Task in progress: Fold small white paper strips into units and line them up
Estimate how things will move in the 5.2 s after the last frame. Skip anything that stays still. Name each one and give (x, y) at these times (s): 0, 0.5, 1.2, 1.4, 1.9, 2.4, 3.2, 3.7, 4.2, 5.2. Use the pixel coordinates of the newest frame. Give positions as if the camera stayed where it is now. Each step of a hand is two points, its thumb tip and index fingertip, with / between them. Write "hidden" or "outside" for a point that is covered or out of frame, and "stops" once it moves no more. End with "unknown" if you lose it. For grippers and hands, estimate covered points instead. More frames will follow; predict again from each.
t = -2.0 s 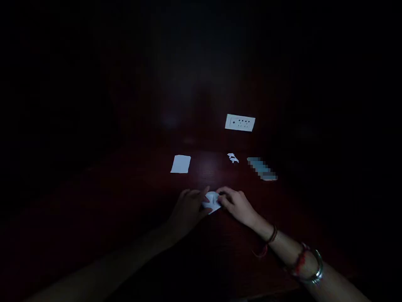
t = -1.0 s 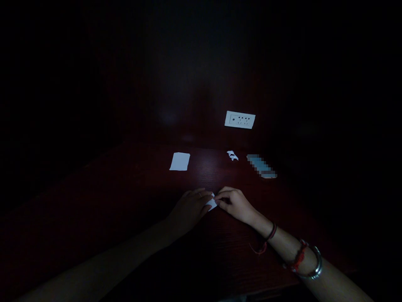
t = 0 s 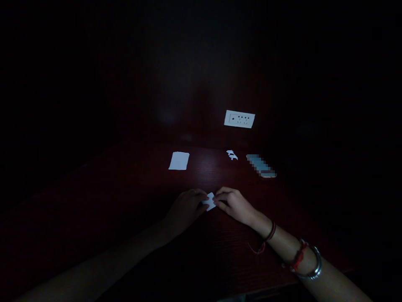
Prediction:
left hand: (208, 204)/(210, 201) (208, 204)/(210, 199) (208, 203)/(207, 200) (208, 204)/(206, 200) (209, 205)/(207, 201) (209, 205)/(207, 201) (208, 206)/(207, 201) (206, 205)/(205, 202) (205, 205)/(205, 201) (201, 199)/(202, 196)
right hand: (216, 203)/(212, 204) (216, 203)/(211, 199) (216, 202)/(211, 201) (215, 203)/(209, 204) (216, 203)/(209, 197) (212, 206)/(210, 195) (215, 208)/(210, 199) (217, 207)/(217, 206) (218, 206)/(212, 196) (216, 203)/(212, 195)

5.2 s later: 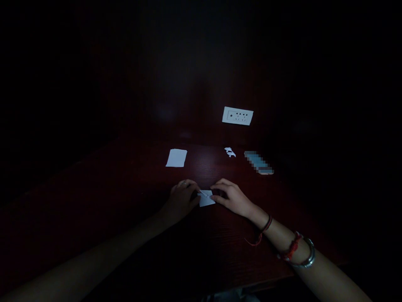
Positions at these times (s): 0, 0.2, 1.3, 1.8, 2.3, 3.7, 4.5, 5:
left hand: (198, 195)/(199, 192) (199, 196)/(203, 192) (198, 211)/(211, 205) (201, 208)/(213, 206) (201, 210)/(214, 205) (200, 211)/(212, 205) (198, 208)/(211, 205) (200, 200)/(210, 196)
right hand: (213, 198)/(209, 190) (214, 198)/(208, 191) (215, 200)/(214, 195) (218, 199)/(215, 202) (219, 201)/(214, 203) (221, 202)/(213, 201) (225, 199)/(221, 202) (219, 205)/(213, 200)

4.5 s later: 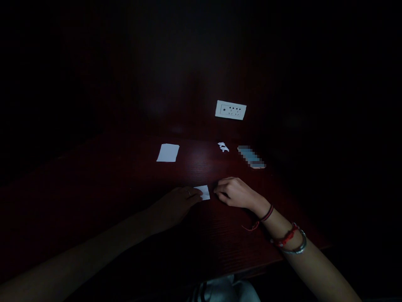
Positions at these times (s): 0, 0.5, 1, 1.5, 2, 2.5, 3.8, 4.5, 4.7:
left hand: (192, 204)/(204, 200) (193, 195)/(204, 191) (196, 201)/(206, 196) (196, 202)/(206, 194) (196, 202)/(206, 195) (195, 202)/(209, 196) (188, 200)/(208, 196) (183, 197)/(207, 197) (184, 197)/(207, 198)
right hand: (219, 194)/(214, 196) (213, 200)/(206, 195) (211, 202)/(208, 196) (209, 202)/(208, 197) (213, 195)/(212, 197) (215, 191)/(214, 194) (212, 189)/(211, 189) (214, 199)/(209, 199) (214, 198)/(207, 199)

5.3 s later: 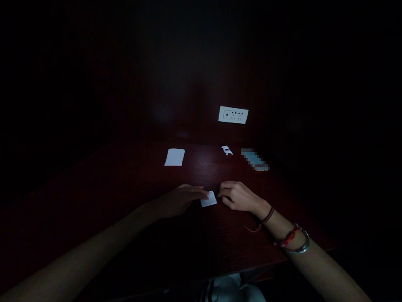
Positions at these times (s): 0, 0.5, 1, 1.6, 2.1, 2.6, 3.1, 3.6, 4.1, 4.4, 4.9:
left hand: (191, 199)/(211, 197) (194, 199)/(208, 200) (190, 199)/(206, 198) (199, 213)/(209, 206) (201, 214)/(212, 203) (200, 214)/(213, 205) (200, 214)/(213, 205) (200, 214)/(214, 206) (201, 213)/(213, 204) stops
right hand: (222, 196)/(218, 198) (218, 197)/(212, 198) (222, 194)/(216, 190) (218, 199)/(214, 197) (217, 198)/(214, 194) (216, 197)/(217, 195) (216, 196)/(216, 192) (217, 198)/(216, 194) (217, 190)/(217, 193) (214, 194)/(213, 191) (215, 199)/(212, 197)

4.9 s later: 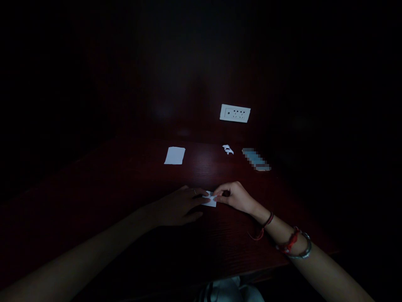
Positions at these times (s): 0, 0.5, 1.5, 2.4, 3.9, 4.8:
left hand: (201, 213)/(213, 202) (201, 214)/(212, 203) (201, 214)/(213, 202) (201, 205)/(207, 199) (199, 204)/(213, 198) (204, 202)/(215, 197)
right hand: (215, 199)/(212, 197) (217, 203)/(212, 206) (221, 203)/(210, 203) (223, 197)/(213, 194) (215, 202)/(210, 200) (217, 195)/(218, 196)

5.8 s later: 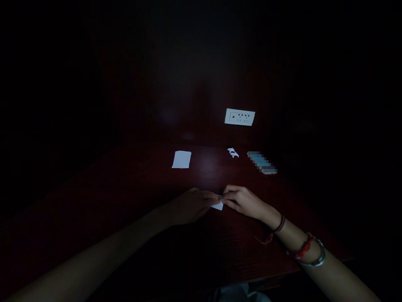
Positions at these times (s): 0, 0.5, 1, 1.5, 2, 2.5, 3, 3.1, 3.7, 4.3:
right hand: (226, 203)/(221, 203) (225, 203)/(219, 200) (224, 201)/(223, 202) (224, 201)/(221, 202) (224, 199)/(222, 200) (225, 198)/(224, 200) (225, 198)/(224, 201) (224, 198)/(224, 200) (227, 205)/(224, 206) (228, 205)/(231, 209)

